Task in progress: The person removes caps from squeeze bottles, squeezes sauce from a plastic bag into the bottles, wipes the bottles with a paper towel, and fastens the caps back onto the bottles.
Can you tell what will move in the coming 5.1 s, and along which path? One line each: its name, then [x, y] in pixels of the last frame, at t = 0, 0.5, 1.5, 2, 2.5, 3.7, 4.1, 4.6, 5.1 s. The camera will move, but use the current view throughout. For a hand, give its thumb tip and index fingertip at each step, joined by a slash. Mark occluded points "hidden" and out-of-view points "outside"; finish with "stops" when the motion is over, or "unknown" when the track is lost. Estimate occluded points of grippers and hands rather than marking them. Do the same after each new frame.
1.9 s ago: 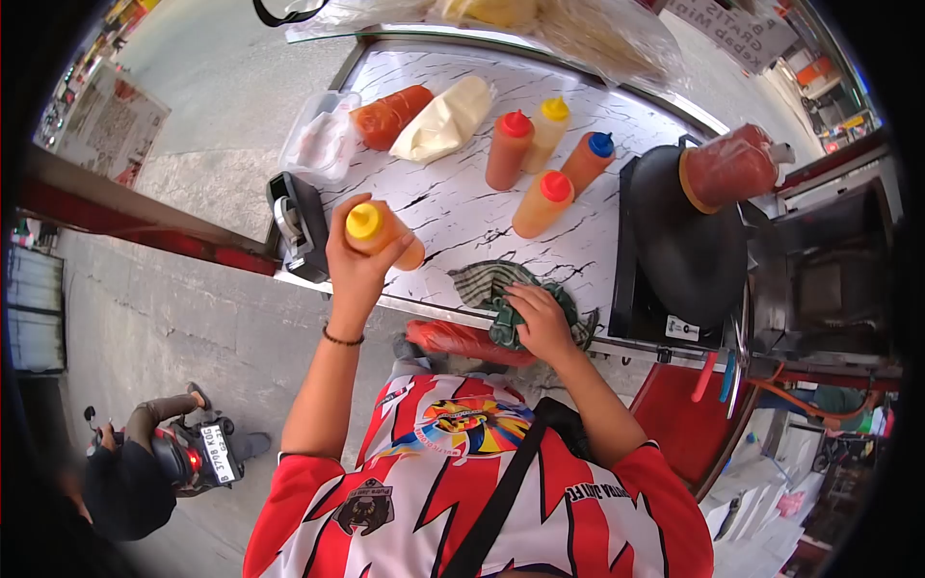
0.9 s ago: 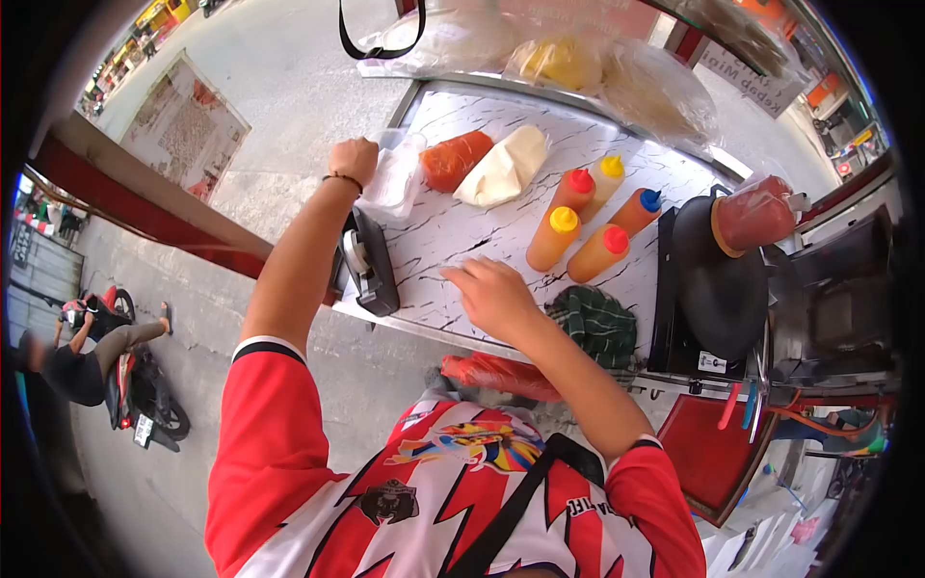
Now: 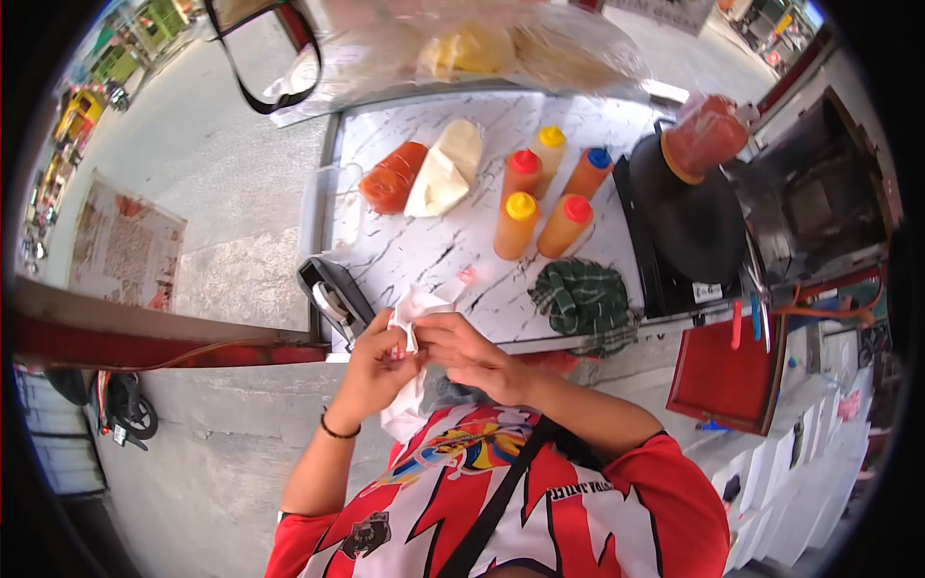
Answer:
green checked cloth: [582, 301] [582, 301] [582, 301] [582, 301] [582, 301] [477, 323] hidden hidden hidden
crumpled white plastic wrapper: [412, 340] [626, 377] [650, 407] [618, 382] hidden hidden hidden hidden hidden
left hand: [417, 361]/[406, 356] [564, 425]/[556, 357] [539, 425]/[541, 406] [433, 488]/[425, 476] [440, 479]/[432, 465] [468, 324]/[464, 289] unknown
right hand: [436, 373]/[412, 328] [587, 386]/[599, 353] [644, 402]/[642, 402] [630, 371]/[620, 370] [600, 378]/[600, 376] [485, 320]/[489, 285] [608, 293]/[617, 258] [627, 286]/[634, 257] [576, 263]/[596, 218]

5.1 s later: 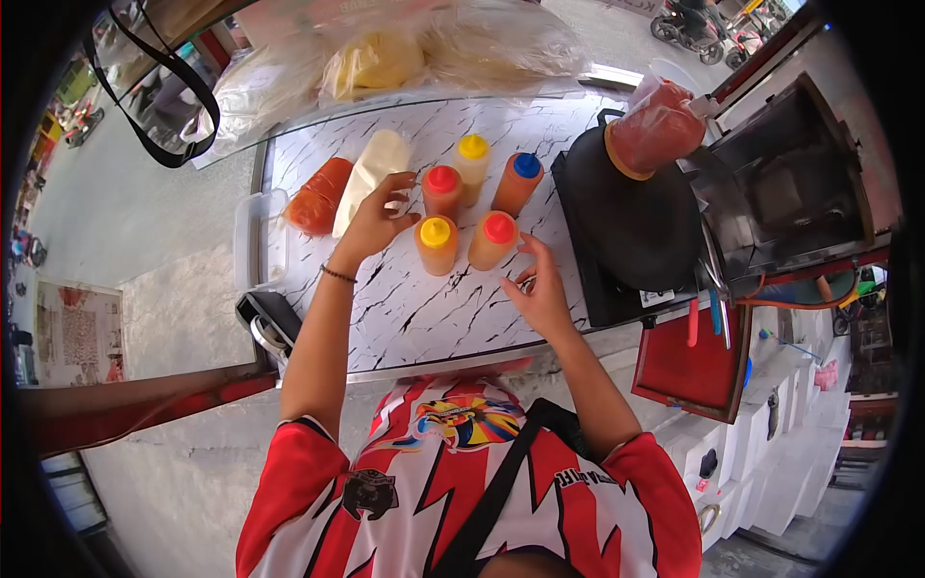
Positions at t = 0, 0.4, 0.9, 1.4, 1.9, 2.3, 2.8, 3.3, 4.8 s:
orange sauce squeeze bottle (yellow-capped): [437, 247] [437, 247] [437, 247] [437, 247] [437, 247] [435, 245] [401, 250] [394, 247] [394, 247]
orange sauce squeeze bottle (red-capped): [491, 243] [491, 243] [496, 244] [516, 246] [489, 263] [457, 282] [402, 290] [379, 284] [379, 284]
red sauce squeeze bottle (red-capped): [442, 194] [440, 195] [376, 198] [396, 315] [371, 223] [440, 201] [443, 209] [450, 218] [495, 333]
red nozzle cap: [441, 179] [439, 179] [347, 181] [393, 305] [363, 209] [437, 184] [443, 193] [450, 205] [527, 325]
red nozzle cap: [499, 228] [499, 228] [502, 230] [525, 234] [494, 251] [458, 275] [393, 283] [367, 277] [367, 277]
yellow nozzle cap: [435, 231] [435, 231] [435, 231] [435, 231] [435, 231] [435, 236] [391, 237] [380, 233] [380, 233]
left hand: [418, 217]/[415, 178] [449, 220]/[446, 177] [389, 213]/[375, 187] [415, 340]/[397, 295] [389, 237]/[363, 204] [443, 227]/[449, 185] [439, 233]/[459, 197] [432, 232]/[460, 198] [511, 366]/[537, 316]
right hand: [504, 284]/[524, 234] [496, 273]/[520, 224] [484, 270]/[502, 230] [509, 279]/[536, 239] [476, 286]/[485, 249] [459, 313]/[461, 245] [408, 313]/[423, 246] [444, 315]/[438, 280] [537, 351]/[525, 322]

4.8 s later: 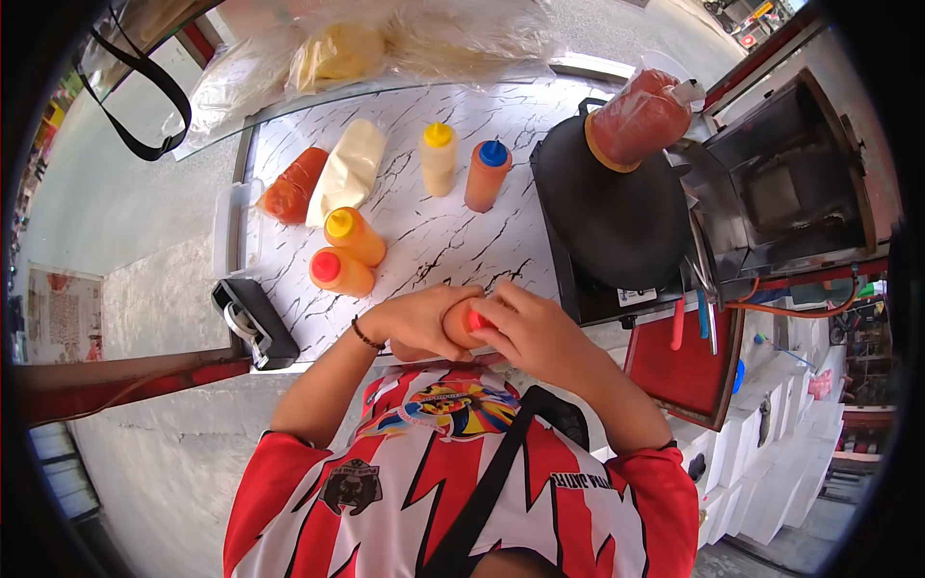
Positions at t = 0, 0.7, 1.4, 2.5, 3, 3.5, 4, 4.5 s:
orange sauce squeeze bottle (yellow-capped): [357, 238] [357, 238] [357, 238] [357, 238] [357, 238] [357, 238] [359, 239] [396, 348]
orange sauce squeeze bottle (red-capped): [344, 273] [344, 273] [344, 273] [407, 352] [401, 298] [408, 231] stops
red sauce squeeze bottle (red-capped): [451, 327] [451, 219] [452, 227] stops
red nozzle cap: [478, 319] [495, 282] [494, 267] stops
red nozzle cap: [325, 266] [325, 266] [325, 266] [441, 343] [510, 310] [520, 286] stops
yellow nozzle cap: [340, 223] [340, 223] [340, 223] [340, 223] [340, 223] [340, 223] [336, 224] [421, 340]
left hand: [463, 362]/[494, 310] [482, 232]/[453, 202] [347, 299]/[307, 283] [394, 390]/[427, 344] [417, 331]/[411, 291] [430, 251]/[391, 217] [377, 258]/[338, 222] [406, 370]/[400, 326]
right hand: [490, 348]/[478, 316] [496, 294]/[490, 273] [447, 315]/[437, 299] [442, 370]/[426, 332] [503, 331]/[504, 299] [518, 305]/[514, 288] [499, 323]/[493, 299] [399, 357]/[419, 324]

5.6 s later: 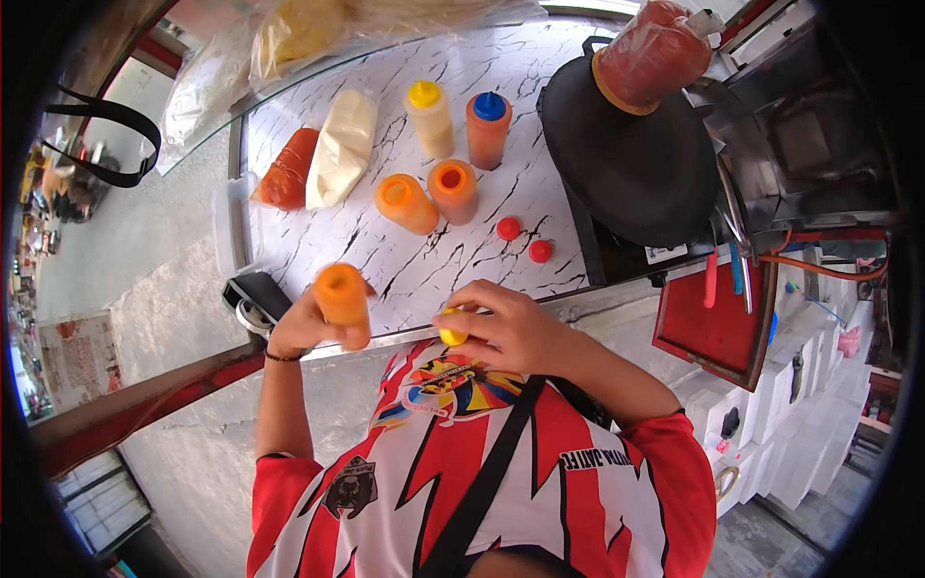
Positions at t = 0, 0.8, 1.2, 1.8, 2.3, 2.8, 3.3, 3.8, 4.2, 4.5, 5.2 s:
orange sauce squeeze bottle (yellow-capped): [343, 302] [362, 220] stops
mayonnaise squeeze bottle: [429, 120] [429, 120] [419, 86] stops
blue-capped squeeze bottle: [487, 130] [488, 130] [461, 83] [453, 79] stops
yellow nozzle cap: [452, 328] [486, 265] stops
plastic bag of red sauce: [286, 171] [286, 171] [286, 171] [286, 171] [288, 168] [284, 230] [368, 311] [382, 309] [380, 317] [381, 319] [354, 319]
left hand: [359, 334]/[364, 286] [351, 191]/[355, 144] [429, 112]/[421, 92] [239, 180]/[234, 181] [262, 165]/[251, 176] [235, 201]/[232, 222] [360, 311]/[358, 328] [391, 346]/[361, 288] [386, 348]/[365, 303] [386, 350]/[366, 309] [402, 343]/[404, 332]
right hand: [455, 348]/[437, 322] [475, 161]/[503, 126] [442, 110]/[467, 87] [513, 219]/[501, 201] [531, 300]/[523, 286] [532, 322]/[528, 309] [478, 342]/[469, 326] [390, 346]/[403, 317] [383, 328]/[397, 377] [392, 330]/[389, 384] [386, 346]/[396, 381]

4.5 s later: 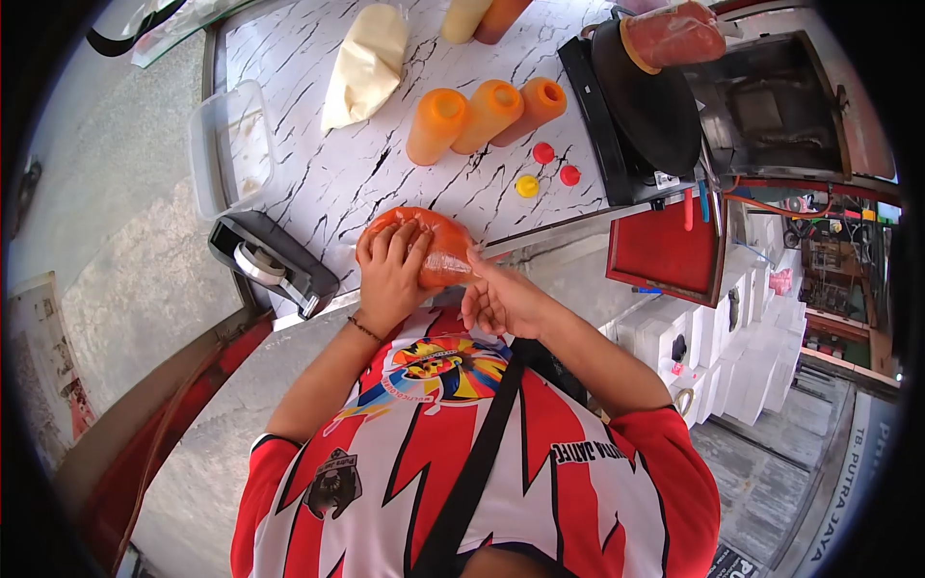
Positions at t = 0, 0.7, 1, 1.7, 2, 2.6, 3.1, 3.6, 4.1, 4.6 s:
plastic bag of red sauce: [428, 246] [396, 249] [391, 244] [387, 244] [390, 243] [393, 240] [392, 238] [395, 238] [396, 237] [401, 233]
left hand: [443, 278]/[427, 230] [471, 264]/[474, 251] [472, 258]/[470, 244] [483, 262]/[477, 242] [500, 249]/[502, 238] [498, 241]/[502, 237] [496, 241]/[501, 237] [500, 244]/[503, 240] [507, 253]/[507, 249] [507, 258]/[506, 259]
right hand: [477, 246]/[471, 310] [472, 264]/[489, 302] [504, 270]/[530, 311] [534, 242]/[558, 293] [521, 216]/[538, 276] [517, 247]/[523, 230] [537, 241]/[541, 231] [529, 237]/[542, 232] [531, 247]/[540, 247] [521, 256]/[527, 256]

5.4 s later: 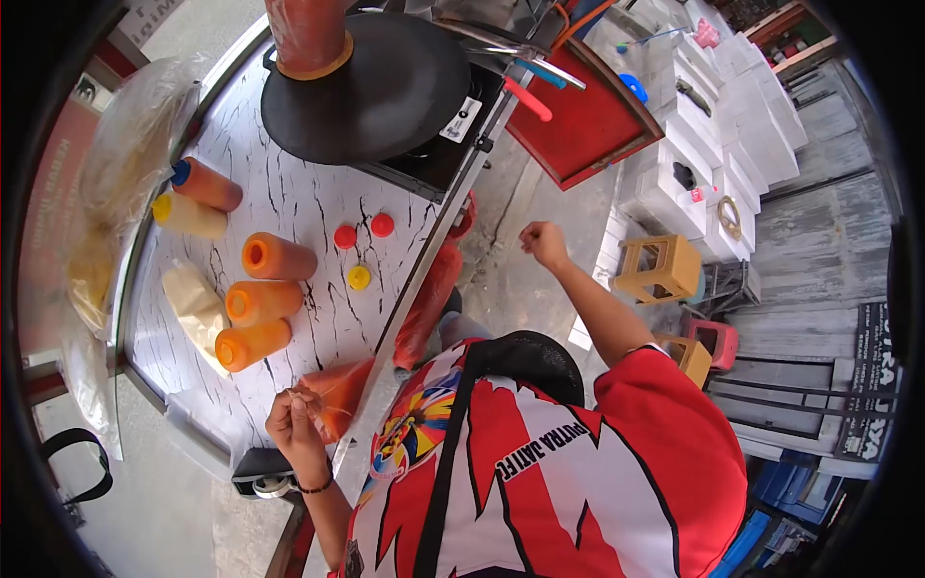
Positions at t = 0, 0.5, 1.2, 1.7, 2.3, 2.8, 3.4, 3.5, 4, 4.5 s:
plastic bag of red sauce: [332, 396] [330, 390] [288, 435] [307, 432] [368, 339] [348, 323] [344, 306] [341, 308] [333, 318] [330, 321]
left hand: [298, 396]/[310, 403] [306, 397]/[318, 402] [300, 392]/[308, 388] [360, 416]/[323, 381] [371, 330]/[374, 265] [347, 304]/[357, 256] [319, 275]/[359, 235] [319, 276]/[353, 238] [306, 282]/[341, 242] [297, 287]/[334, 244]
right hand: [525, 237]/[520, 235] [503, 239]/[500, 235] [316, 398]/[303, 391] [271, 439]/[262, 427] [381, 391]/[323, 299] [354, 352]/[300, 289] [329, 314]/[279, 268] [326, 313]/[277, 269] [302, 324]/[263, 278] [299, 321]/[264, 278]

